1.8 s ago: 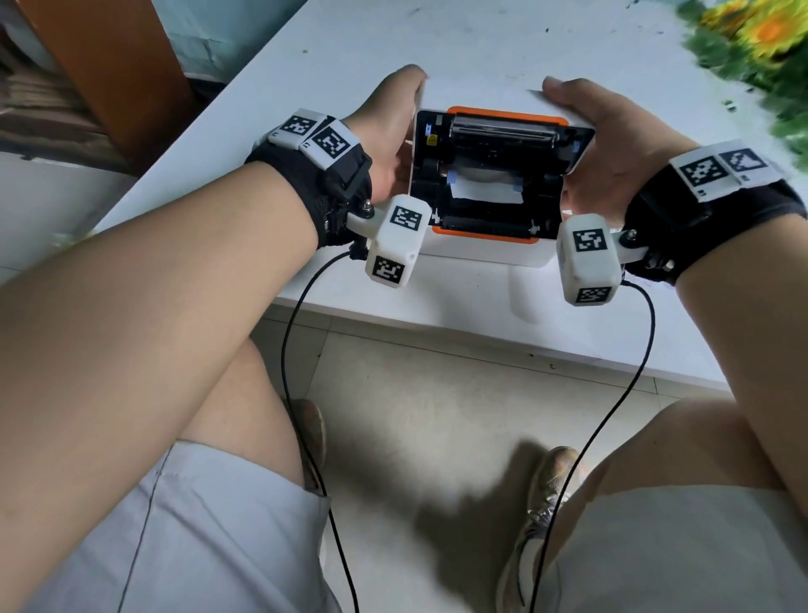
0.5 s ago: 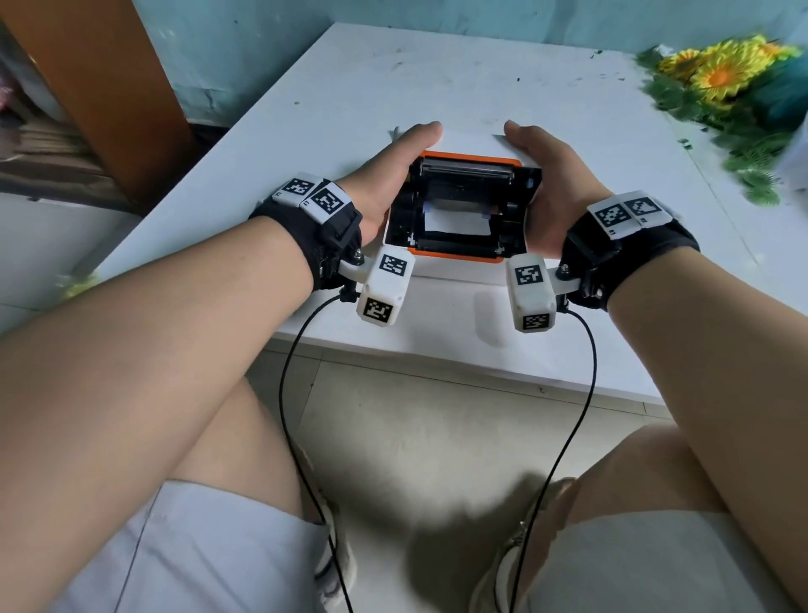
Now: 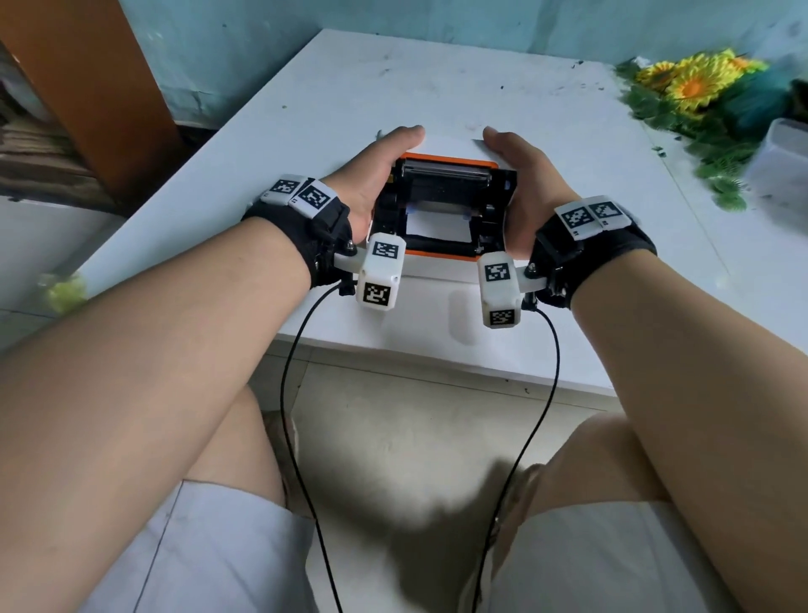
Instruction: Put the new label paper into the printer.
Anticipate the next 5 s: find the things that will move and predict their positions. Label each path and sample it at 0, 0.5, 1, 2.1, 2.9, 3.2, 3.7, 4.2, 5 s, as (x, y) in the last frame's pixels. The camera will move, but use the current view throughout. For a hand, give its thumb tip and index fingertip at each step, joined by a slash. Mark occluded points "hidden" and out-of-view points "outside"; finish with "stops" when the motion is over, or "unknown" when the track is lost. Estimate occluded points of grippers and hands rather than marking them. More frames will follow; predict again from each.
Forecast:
right hand: (481, 131)/(462, 158) (482, 135)/(460, 160) (485, 136)/(466, 166) (484, 138)/(465, 163) (485, 141)/(465, 165) (486, 139)/(459, 169) (486, 140)/(465, 169) (478, 144)/(458, 168) (482, 151)/(465, 170)

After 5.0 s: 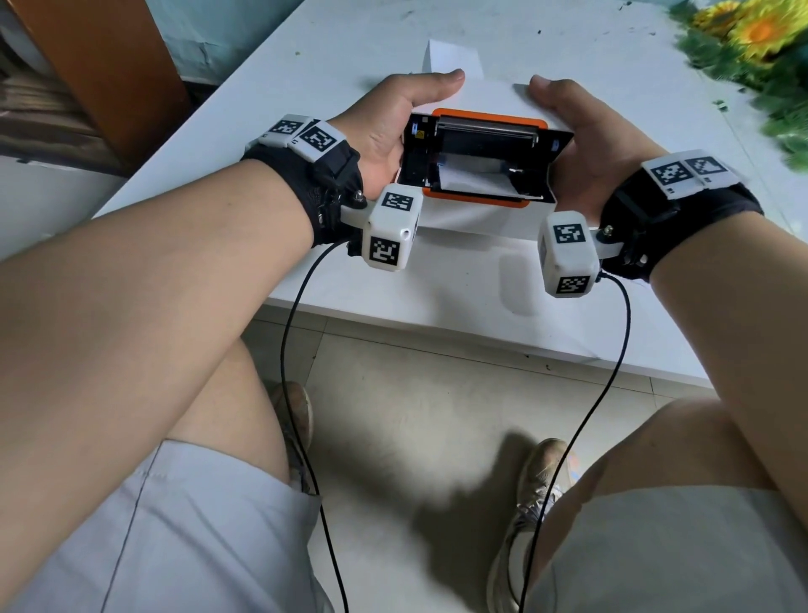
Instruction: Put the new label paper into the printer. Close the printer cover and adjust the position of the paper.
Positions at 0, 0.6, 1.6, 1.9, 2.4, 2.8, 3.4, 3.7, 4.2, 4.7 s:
white and orange label printer: (482, 152) (482, 158) (484, 161) (485, 161) (484, 158) (483, 158) (482, 167) (477, 170) (481, 188) (483, 180)
white label paper strip: (476, 177) (477, 207) (474, 211) (477, 210) (477, 206) (473, 207) (490, 219) stops
left hand: (464, 93)/(465, 109) (467, 85)/(461, 112) (466, 93)/(459, 115) (466, 96)/(458, 118) (469, 103)/(459, 118) (467, 106)/(455, 117) (462, 128)/(459, 119) (456, 151)/(455, 120) (443, 206)/(454, 143) (450, 193)/(449, 134)
right hand: (532, 93)/(505, 120) (523, 88)/(497, 130) (525, 93)/(497, 124) (525, 94)/(495, 128) (528, 94)/(496, 130) (524, 96)/(500, 126) (526, 115)/(511, 123) (528, 143)/(522, 122) (522, 198)/(506, 152) (521, 185)/(521, 166)

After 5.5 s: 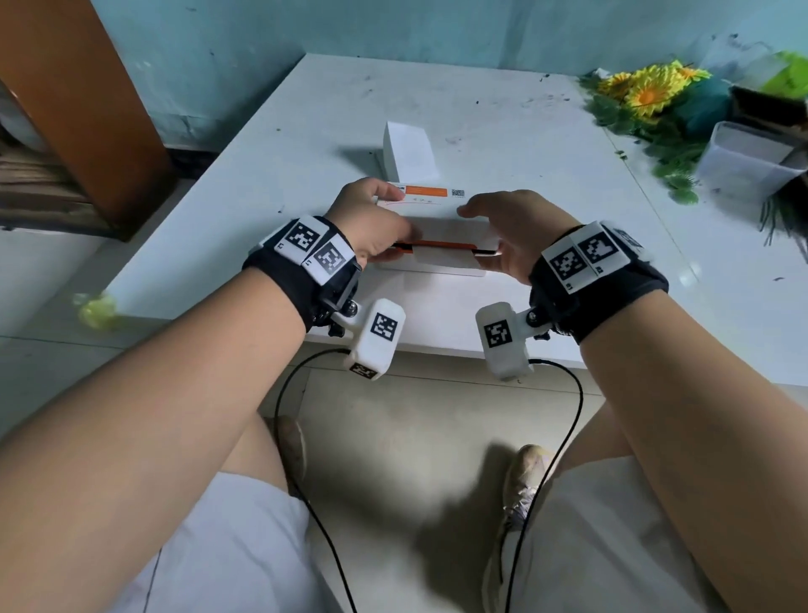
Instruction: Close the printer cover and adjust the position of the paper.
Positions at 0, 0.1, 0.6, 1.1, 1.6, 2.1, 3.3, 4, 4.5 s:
right hand: (456, 216)/(467, 211) (455, 215)/(467, 210) (461, 218)/(470, 215) (461, 223)/(466, 214) (487, 236)/(475, 214) (477, 247)/(472, 213) (460, 249)/(476, 214) (462, 249)/(476, 212) (447, 251)/(470, 216)

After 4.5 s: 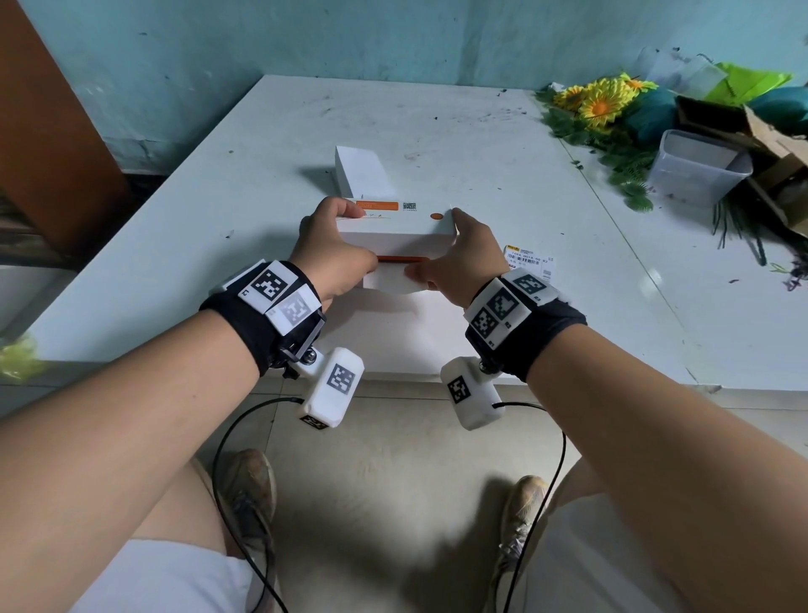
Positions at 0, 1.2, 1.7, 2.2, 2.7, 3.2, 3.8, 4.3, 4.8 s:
white and orange label printer: (395, 239) (393, 240) (387, 237) (387, 240) (365, 235) stops
white label paper strip: (394, 278) (386, 281) (386, 281) (391, 282) (369, 273) stops
left hand: (372, 260)/(364, 214) (370, 275)/(362, 209) (376, 275)/(363, 206) (381, 271)/(353, 213) (335, 237)/(318, 198) (342, 196)/(315, 211) (349, 216)/(346, 219) (326, 210)/(331, 239) (334, 211)/(325, 231)
right hand: (398, 271)/(422, 234) (416, 275)/(445, 202) (402, 275)/(436, 198) (389, 262)/(438, 198) (389, 216)/(415, 186) (397, 222)/(408, 235) (412, 207)/(409, 222) (408, 212)/(413, 218) (407, 204)/(408, 218)

